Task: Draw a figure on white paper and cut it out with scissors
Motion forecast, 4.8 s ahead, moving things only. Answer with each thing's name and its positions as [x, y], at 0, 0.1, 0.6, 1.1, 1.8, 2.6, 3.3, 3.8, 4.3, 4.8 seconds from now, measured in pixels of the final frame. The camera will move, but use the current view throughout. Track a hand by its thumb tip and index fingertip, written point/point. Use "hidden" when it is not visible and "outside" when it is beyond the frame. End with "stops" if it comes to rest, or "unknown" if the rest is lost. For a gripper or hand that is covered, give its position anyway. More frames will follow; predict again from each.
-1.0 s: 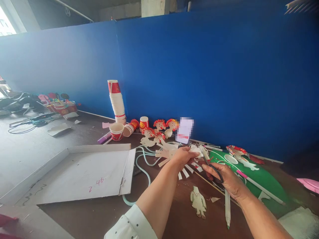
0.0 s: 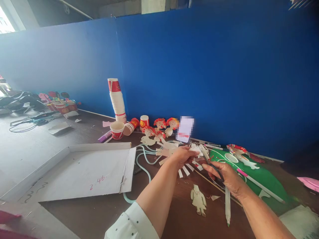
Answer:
white paper figure cutout: [197, 151] [197, 151] [197, 150] [198, 151] [200, 155] [204, 157] [204, 156] stops

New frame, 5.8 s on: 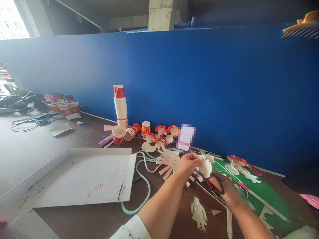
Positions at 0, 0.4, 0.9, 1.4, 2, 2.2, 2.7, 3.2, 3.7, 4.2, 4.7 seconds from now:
white paper figure cutout: [205, 167] [207, 167] [207, 168] [208, 168] [213, 165] stops

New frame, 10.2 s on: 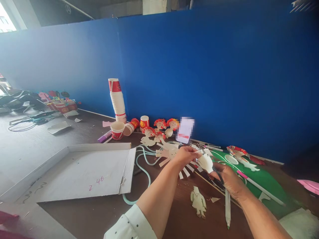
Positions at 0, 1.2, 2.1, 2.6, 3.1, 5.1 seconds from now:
white paper figure cutout: [205, 161] [204, 162] [201, 160] [202, 159] [202, 157] [201, 151]
black-handled scissors: [215, 171] hidden [212, 170] [213, 169] hidden [218, 159]
left hand: [203, 154]/[200, 155] [205, 154]/[200, 156] [205, 151]/[199, 154] [206, 152]/[197, 154] [208, 158]/[201, 156] [208, 159]/[202, 158]

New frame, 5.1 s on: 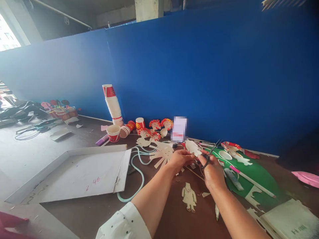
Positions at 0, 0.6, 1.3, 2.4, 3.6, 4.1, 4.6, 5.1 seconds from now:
white paper figure cutout: [193, 148] [194, 148] [186, 139] [188, 141] stops
black-handled scissors: [209, 155] [210, 155] [195, 160] stops
left hand: [198, 156]/[194, 155] [199, 156]/[194, 155] [188, 145]/[186, 146] [191, 145]/[187, 148] stops
right hand: [199, 154]/[201, 149] [199, 154]/[202, 149] [189, 159]/[186, 157] [188, 159]/[186, 157] [189, 159]/[187, 163] [189, 160]/[186, 158] [189, 160]/[186, 158] [189, 161]/[187, 162]

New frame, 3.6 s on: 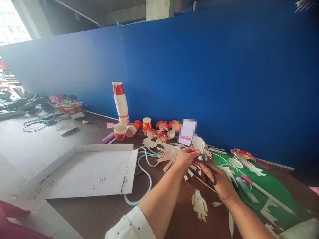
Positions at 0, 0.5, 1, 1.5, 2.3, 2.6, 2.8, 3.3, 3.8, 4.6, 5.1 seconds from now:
right hand: [201, 165]/[197, 169] [200, 166]/[196, 163] [200, 166]/[196, 164] [200, 167]/[197, 167] [200, 168]/[196, 164] [200, 168]/[197, 166] [200, 167]/[197, 165] stops

